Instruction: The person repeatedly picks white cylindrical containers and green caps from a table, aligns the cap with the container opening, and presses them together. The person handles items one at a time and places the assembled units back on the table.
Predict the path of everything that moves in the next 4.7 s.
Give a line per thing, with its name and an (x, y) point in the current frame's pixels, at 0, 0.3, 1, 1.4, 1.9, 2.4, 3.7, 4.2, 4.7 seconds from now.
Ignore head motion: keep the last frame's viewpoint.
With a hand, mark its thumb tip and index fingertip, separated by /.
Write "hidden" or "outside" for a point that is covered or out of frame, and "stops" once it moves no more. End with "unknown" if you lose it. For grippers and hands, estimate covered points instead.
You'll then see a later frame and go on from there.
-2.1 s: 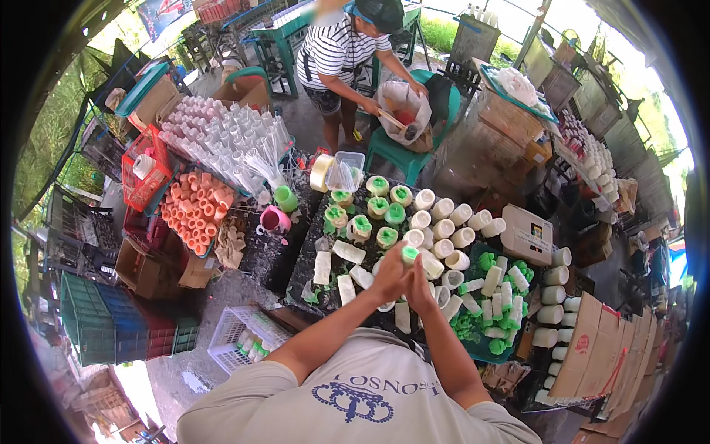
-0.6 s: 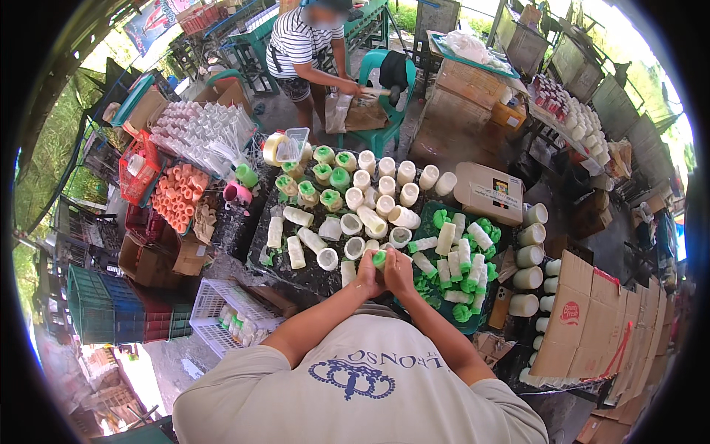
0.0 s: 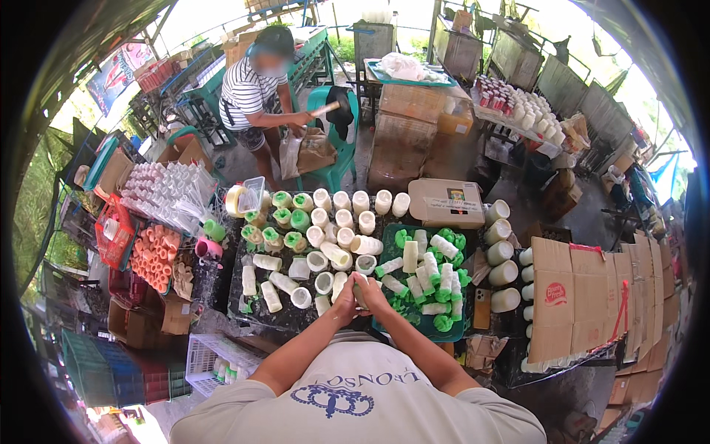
white candle with green end: (357, 284) (362, 281) (357, 279) (352, 275) (351, 294) (350, 295) (342, 271) (350, 289) (352, 270)
white cylindrical mold: (359, 293) (362, 291) (356, 288) (348, 278) (354, 282) (355, 281) (338, 265) (344, 274) (345, 272)
left hand: (351, 272)/(368, 280) (353, 272)/(369, 275) (344, 271)/(358, 275) (331, 264)/(345, 269) (336, 277)/(352, 276) (340, 273)/(354, 272) (329, 266)/(339, 258) (328, 267)/(340, 269) (337, 267)/(345, 260)
right hand: (356, 273)/(358, 282) (372, 272)/(362, 272) (366, 273)/(357, 266) (362, 273)/(353, 276) (370, 274)/(363, 275) (371, 269)/(361, 273) (354, 262)/(347, 258) (355, 267)/(352, 269) (362, 264)/(347, 264)

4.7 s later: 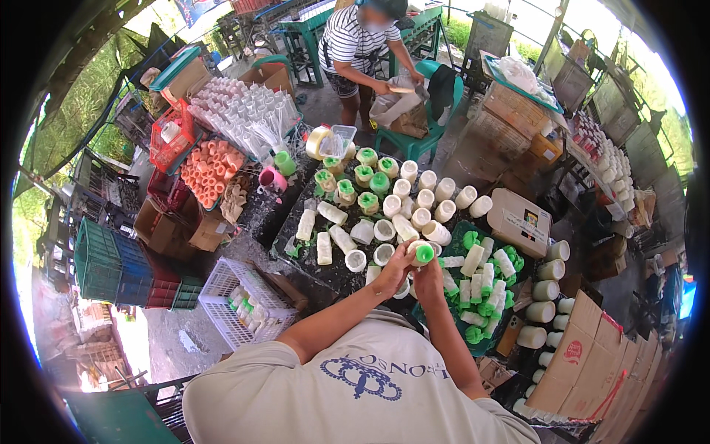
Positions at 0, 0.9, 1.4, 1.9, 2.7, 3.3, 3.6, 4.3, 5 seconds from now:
white candle with green end: (423, 253) (402, 275) (403, 283) (409, 282) (422, 283) hidden hidden hidden (423, 279)
white cylindrical mold: (415, 252) (410, 260) (412, 264) (410, 244) (427, 256) (411, 262) (417, 261) (405, 276) (383, 260)
left hand: (411, 245)/(419, 240) (397, 249)/(414, 253) (404, 250)/(417, 259) (402, 242)/(401, 233) (411, 246)/(424, 251) (407, 263)/(405, 252) (410, 272)/(415, 256) (402, 264)/(408, 263) (389, 252)/(397, 260)
right hand: (434, 251)/(419, 245) (429, 253)/(417, 252) (426, 256)/(417, 255) (411, 254)/(400, 266) (439, 264)/(431, 274) (411, 272)/(419, 274) (416, 267)/(426, 267) (403, 277)/(411, 270) (387, 270)/(390, 265)

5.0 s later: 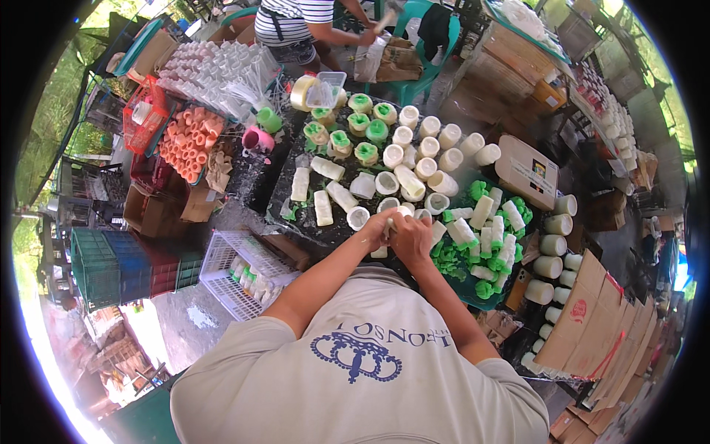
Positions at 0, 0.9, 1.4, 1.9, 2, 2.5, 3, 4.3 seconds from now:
white cylindrical mold: (392, 224) (298, 159) (300, 160) (306, 163) stops
ribbed white cylindrical mold: (443, 183) (443, 183) (443, 183) (429, 172) (433, 172) (454, 203) (410, 206) (423, 218)
left hand: (394, 207)/(402, 215) (298, 167)/(294, 156) (299, 165)/(290, 158) (304, 174)/(300, 167) (308, 172)/(308, 171) (305, 176)/(296, 167) (404, 179)/(420, 194) (421, 204)/(430, 204)
right hand: (394, 229)/(397, 224) (383, 218)/(388, 213) (428, 175)/(433, 158) (429, 183)/(434, 165) (432, 183)/(444, 164) (466, 200)/(474, 194) (410, 199)/(421, 181) (441, 208)/(426, 203)

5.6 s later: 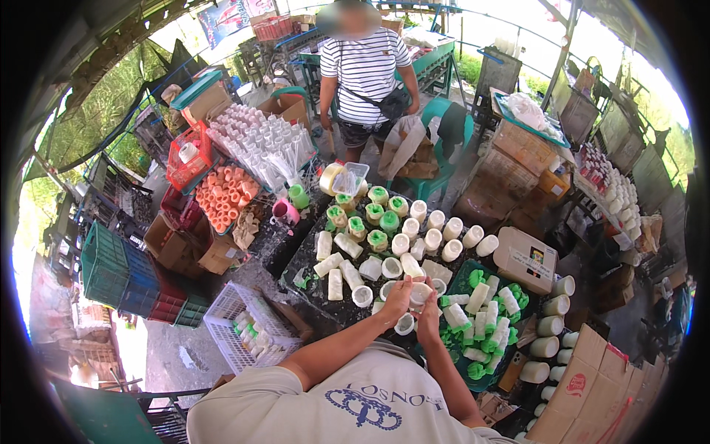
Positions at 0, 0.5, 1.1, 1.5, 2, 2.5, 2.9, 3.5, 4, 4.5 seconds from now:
plain white candle: hidden hidden hidden (422, 295) (416, 301) (402, 299) (408, 299) (406, 276) (409, 288) (419, 297)
left hand: (409, 276)/(425, 279) (421, 283)/(425, 285) (414, 281)/(425, 277) (407, 275)/(417, 283) (401, 282)/(412, 290) (394, 283)/(408, 287) (401, 280)/(414, 283) (408, 288)/(414, 283) (401, 277)/(418, 275) (408, 278)/(419, 273)
right hand: (435, 291)/(427, 280) (433, 290)/(425, 281) (436, 290)/(427, 278) (438, 292)/(428, 285) (430, 300)/(417, 300) (427, 297)/(421, 293) (433, 294)/(428, 290) (430, 292)/(424, 291) (428, 290)/(422, 281) (436, 288)/(429, 289)

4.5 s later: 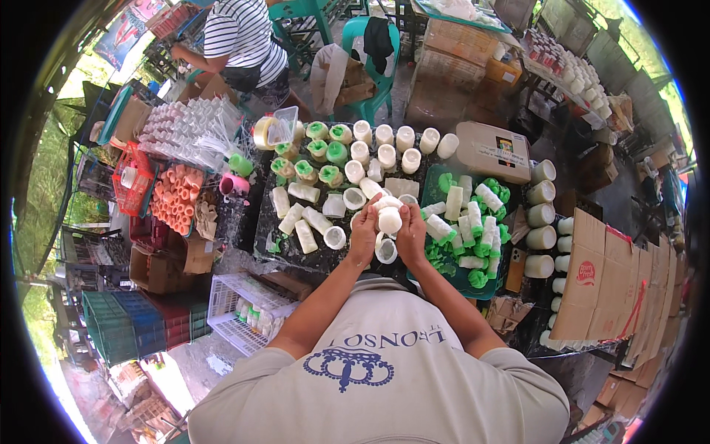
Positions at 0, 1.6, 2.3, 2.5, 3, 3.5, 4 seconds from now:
ribbed white cylindrical mold: (387, 208) (396, 220) (395, 209) (395, 211) (387, 214) (387, 225) (386, 230)
plain white candle: (389, 221) (413, 217) (395, 204) (396, 207) (388, 230) (388, 246) (385, 253)
right hand: (404, 207)/(398, 209) (411, 211)/(396, 209) (415, 202)/(396, 196) (412, 202)/(399, 202) (408, 207)/(396, 210) (408, 212)/(396, 223) (397, 216)/(399, 224)

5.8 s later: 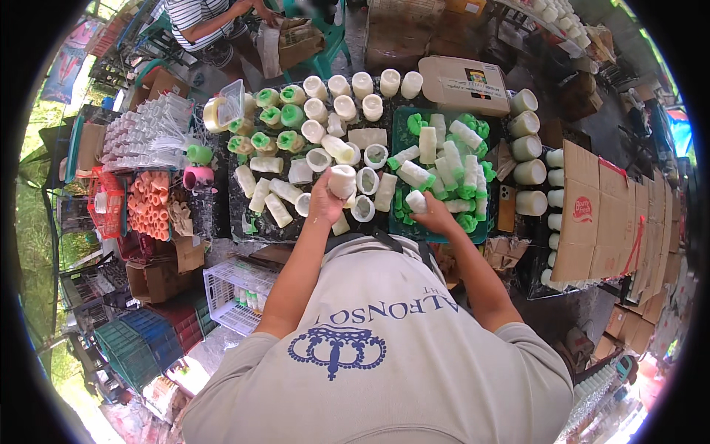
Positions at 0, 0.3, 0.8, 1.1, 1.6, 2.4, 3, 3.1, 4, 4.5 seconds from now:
ribbed white cylindrical mold: (342, 182) (361, 185) (369, 183) (354, 188) (378, 181) (350, 190) (300, 188) (304, 187) (317, 187) (317, 187)
left hand: (320, 169)/(332, 167) (353, 176)/(357, 170) (361, 180)/(366, 162) (349, 184)/(347, 177) (375, 193)/(369, 174) (353, 196)/(350, 193) (315, 204)/(297, 184) (319, 204)/(302, 183) (297, 154)/(295, 133) (303, 166)/(292, 152)
right hand: (410, 214)/(417, 197) (407, 215)/(419, 200) (385, 177)/(371, 178) (355, 201)/(353, 193) (386, 184)/(390, 178) (361, 191)/(366, 184) (315, 189)/(306, 181) (319, 185)/(308, 177) (336, 201)/(336, 185) (315, 142)/(326, 126)

